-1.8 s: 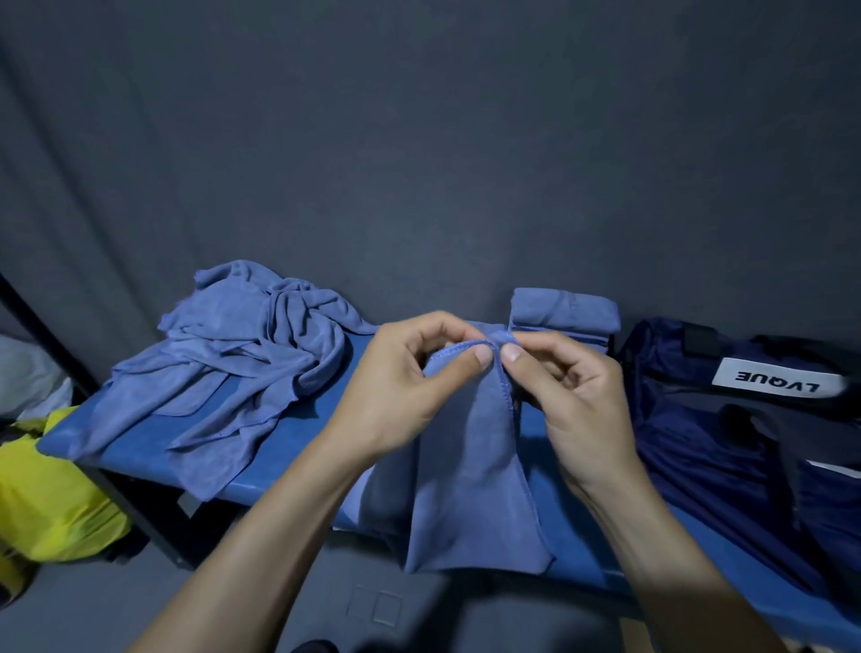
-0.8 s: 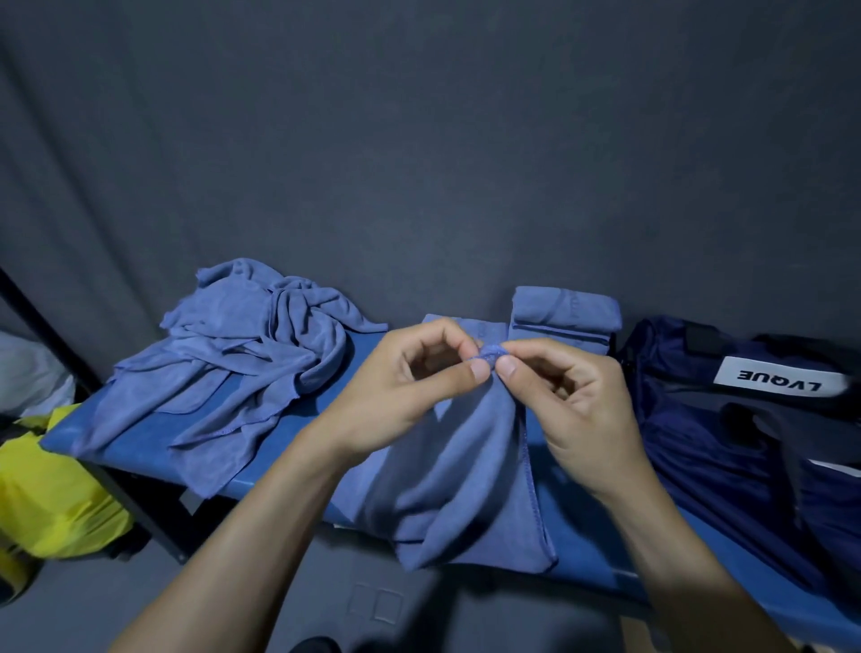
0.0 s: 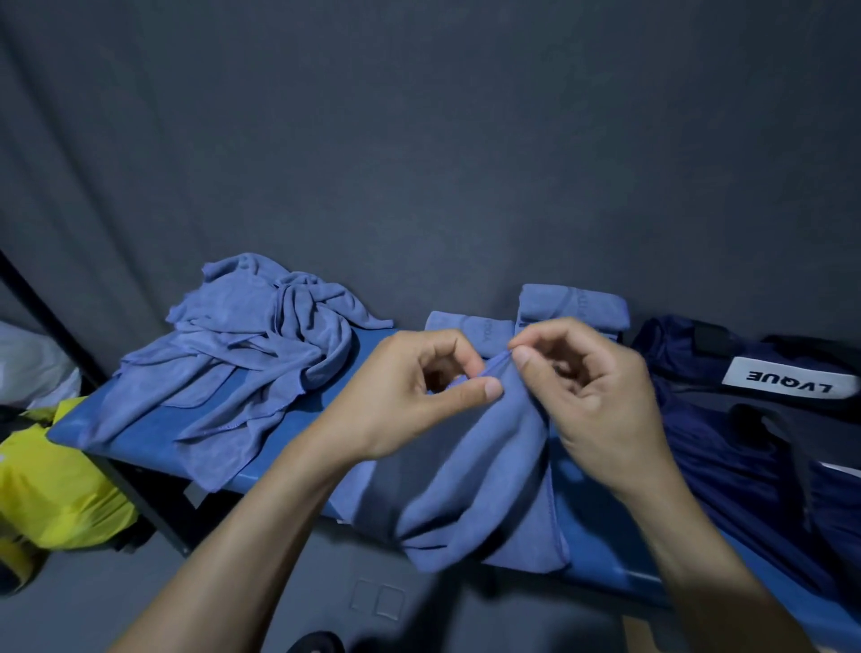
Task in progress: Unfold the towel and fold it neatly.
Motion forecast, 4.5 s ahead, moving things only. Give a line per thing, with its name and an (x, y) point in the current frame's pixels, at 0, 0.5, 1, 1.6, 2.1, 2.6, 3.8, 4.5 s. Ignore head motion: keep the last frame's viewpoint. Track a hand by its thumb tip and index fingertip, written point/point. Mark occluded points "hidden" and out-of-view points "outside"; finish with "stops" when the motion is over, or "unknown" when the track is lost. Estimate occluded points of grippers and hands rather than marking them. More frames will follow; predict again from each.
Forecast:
blue microfiber towel: (468, 478) (530, 432) (492, 414) (511, 431) (497, 404) (503, 450) (478, 423) (471, 469)
left hand: (499, 385)/(476, 391) (449, 410)/(438, 412) (366, 357)/(370, 362) (373, 331)/(371, 335) (353, 303)/(333, 320) (356, 312)/(346, 319) (380, 313)/(376, 320) (348, 474)/(354, 466)
right hand: (515, 354)/(515, 353) (693, 279)/(692, 274) (720, 278)/(721, 273) (686, 315)/(686, 314) (680, 312)/(690, 297) (687, 318)/(701, 311) (610, 324)/(613, 317) (598, 495)/(590, 477)

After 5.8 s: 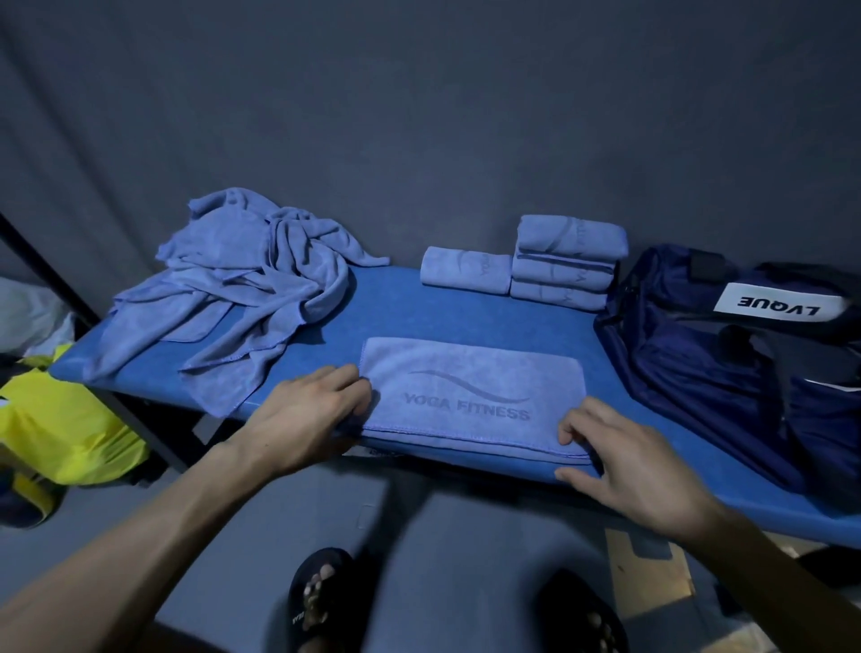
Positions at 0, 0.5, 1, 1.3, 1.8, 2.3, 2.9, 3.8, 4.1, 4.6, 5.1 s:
blue microfiber towel: (471, 401) (484, 377) (459, 400) (459, 399) (470, 397) (437, 385) (441, 371) (447, 382) stops
left hand: (353, 441)/(349, 417) (352, 359)/(342, 353) (349, 344)/(354, 353) (359, 336)/(351, 356) (367, 413)/(363, 410) (391, 431)/(376, 435) (385, 430)/(370, 461) (382, 453)/(425, 426) (387, 453)/(419, 425) (401, 438)/(416, 429) (400, 397)/(369, 425)
right hand: (557, 474)/(571, 449) (625, 365)/(623, 357) (559, 360)/(556, 360) (557, 360)/(553, 361) (536, 308)/(534, 300) (433, 291)/(423, 267) (432, 517)/(404, 420) (484, 463)/(465, 420) (494, 458)/(484, 437) (497, 452)/(493, 443) (491, 399)/(506, 427)

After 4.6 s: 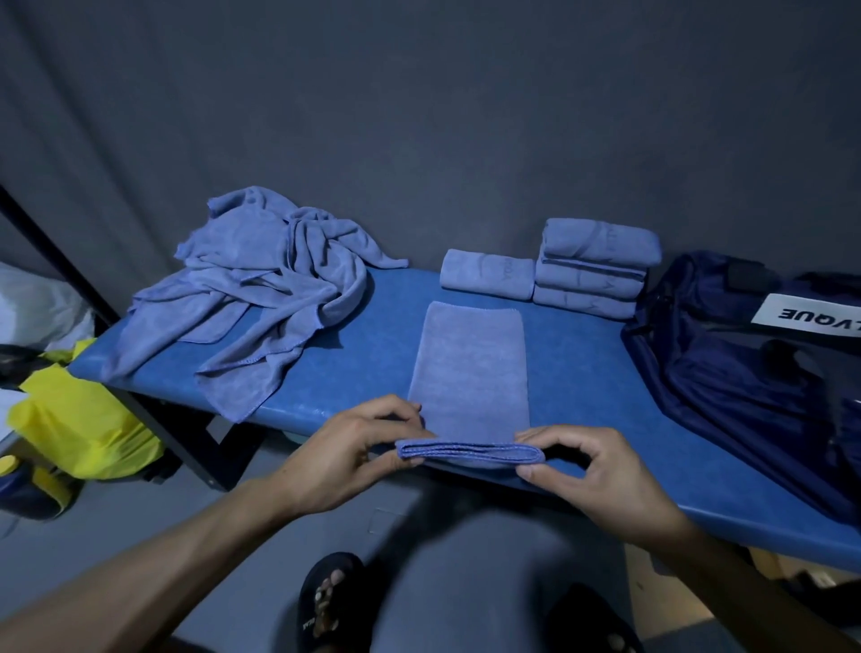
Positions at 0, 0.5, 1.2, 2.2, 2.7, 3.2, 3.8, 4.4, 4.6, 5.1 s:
blue microfiber towel: (471, 390) (469, 388) (470, 382) (471, 375) (463, 380) (461, 379) (460, 377) (471, 394) (469, 386) (468, 379)
left hand: (422, 452)/(437, 442) (421, 408)/(387, 436) (427, 396)/(416, 391) (425, 415)/(428, 406) (422, 380)/(396, 414) (424, 380)/(397, 394) (428, 427)/(426, 383) (424, 386)/(406, 407) (425, 367)/(418, 390) (427, 349)/(421, 360)
right hand: (522, 470)/(519, 460) (515, 413)/(531, 442) (515, 406)/(527, 408) (519, 420)/(516, 415) (516, 370)/(535, 402) (513, 368)/(524, 391) (502, 419)/(496, 378) (521, 395)/(526, 396) (517, 367)/(546, 396) (511, 352)/(526, 373)

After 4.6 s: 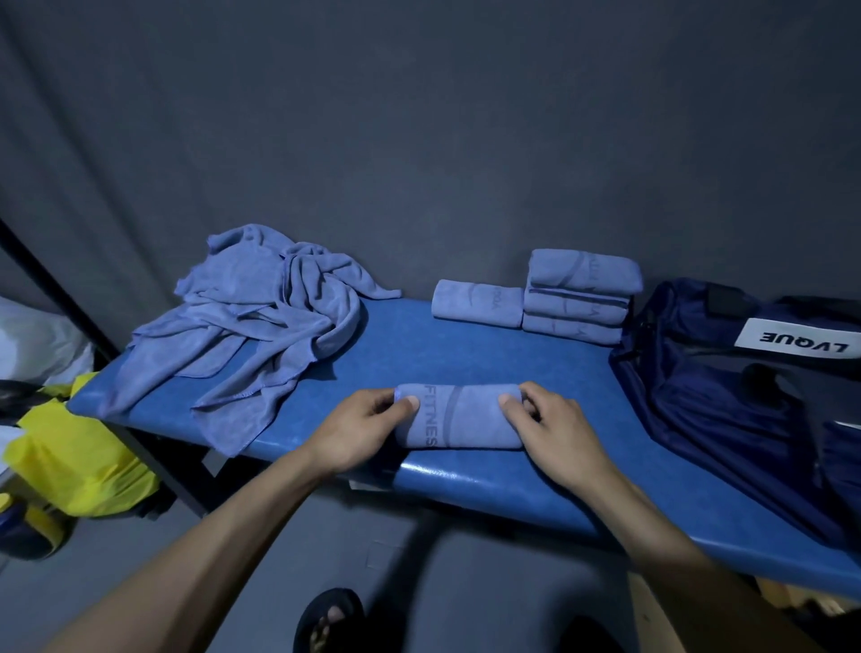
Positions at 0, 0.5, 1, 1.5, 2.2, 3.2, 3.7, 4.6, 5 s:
blue microfiber towel: (459, 416) (459, 408) (456, 408) (459, 422) (451, 303) (481, 273) (474, 270) (477, 278) (477, 278)
blue microfiber towel: (308, 322) (308, 322) (308, 322) (308, 322) (308, 322) (308, 322) (308, 322) (308, 322) (314, 302)
left hand: (415, 397)/(410, 420) (418, 379)/(412, 390) (419, 387)/(409, 396) (460, 413)/(466, 376) (431, 280)/(433, 288) (454, 270)/(456, 294) (454, 270)/(447, 250) (378, 276)/(382, 274) (322, 342)/(300, 334)
right hand: (505, 396)/(534, 424) (500, 381)/(515, 400) (494, 379)/(520, 403) (465, 362)/(485, 346) (484, 310)/(482, 320) (483, 289)/(480, 290) (473, 325)/(478, 283) (466, 305)/(467, 259) (451, 352)/(453, 313)

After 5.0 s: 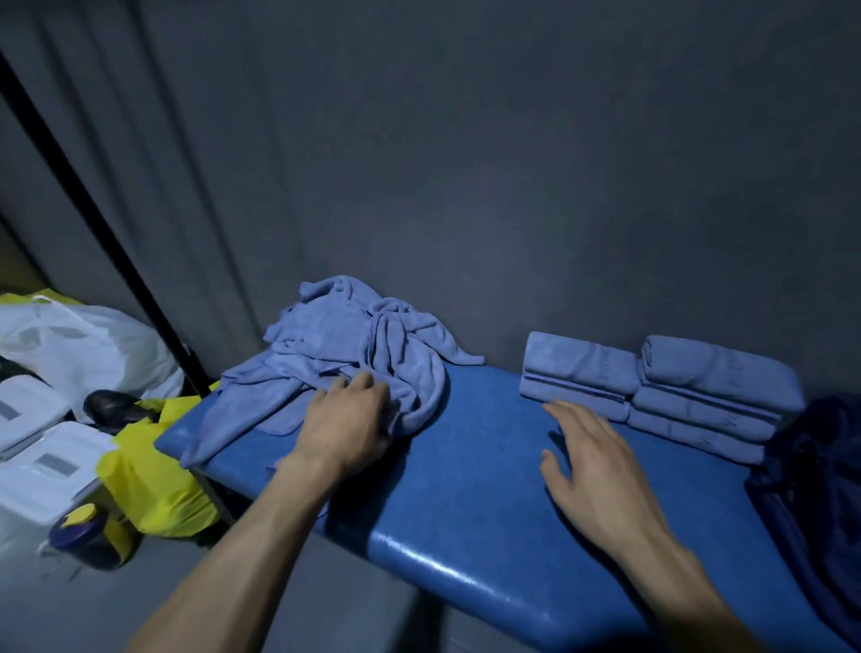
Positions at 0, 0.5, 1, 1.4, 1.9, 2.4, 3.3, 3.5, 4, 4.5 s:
blue microfiber towel: (397, 370) (447, 439) (543, 473) (564, 415) (624, 436) (624, 559) (669, 533) (676, 543) (633, 523) (670, 536)
left hand: (402, 420)/(380, 406) (452, 344)/(477, 312) (503, 368)/(518, 377) (433, 298)/(447, 319) (470, 306)/(492, 326) (585, 470)/(539, 505) (583, 486)/(576, 503) (565, 578)/(544, 569) (547, 396)/(528, 422) (486, 501)/(467, 508)
right hand: (548, 454)/(552, 406) (513, 472)/(519, 431) (604, 471)/(595, 473) (764, 428)/(731, 416) outside/(811, 401) (693, 477)/(697, 457) (770, 411)/(761, 422) (820, 408)/(814, 426) (707, 434)/(725, 457) (801, 428)/(792, 426)

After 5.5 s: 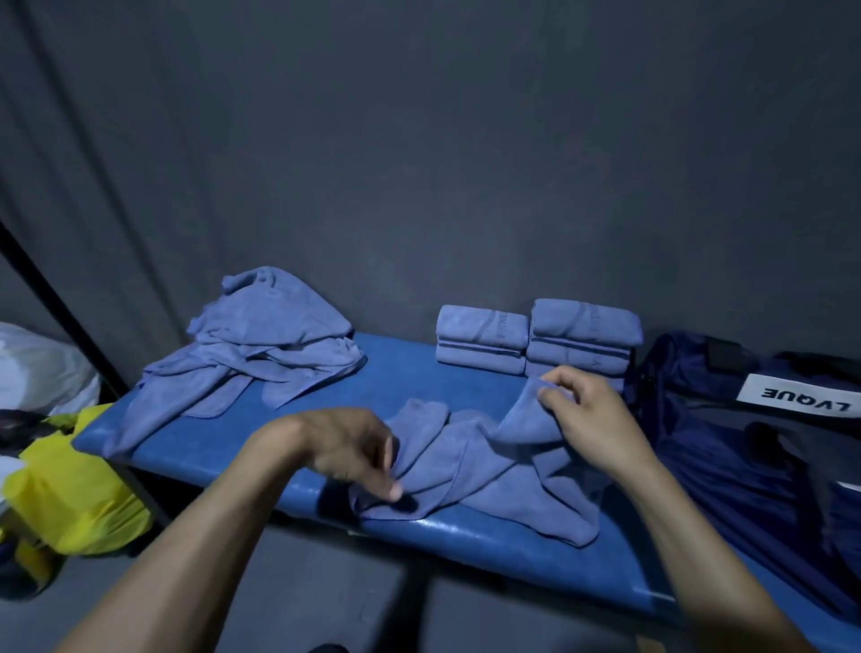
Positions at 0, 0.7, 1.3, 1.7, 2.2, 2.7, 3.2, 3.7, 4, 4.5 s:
blue microfiber towel: (491, 464) (492, 450) (495, 479) (496, 482) (466, 475) (439, 471) (432, 448) (430, 456) (431, 437) (450, 426)
left hand: (399, 497)/(376, 478) (464, 357)/(450, 362) (484, 368)/(501, 388) (493, 389)/(501, 388) (461, 351)/(477, 360) (408, 301)/(422, 308) (373, 299)/(390, 311) (359, 304)/(376, 307) (337, 292)/(355, 291) (336, 286)/(346, 283)
right hand: (543, 392)/(542, 406) (525, 368)/(522, 370) (490, 373)/(510, 375) (491, 374)/(519, 376) (464, 419)/(477, 414) (467, 420)/(486, 435) (482, 419)/(496, 425) (491, 441)/(517, 458) (506, 401)/(538, 433) (552, 380)/(565, 387)

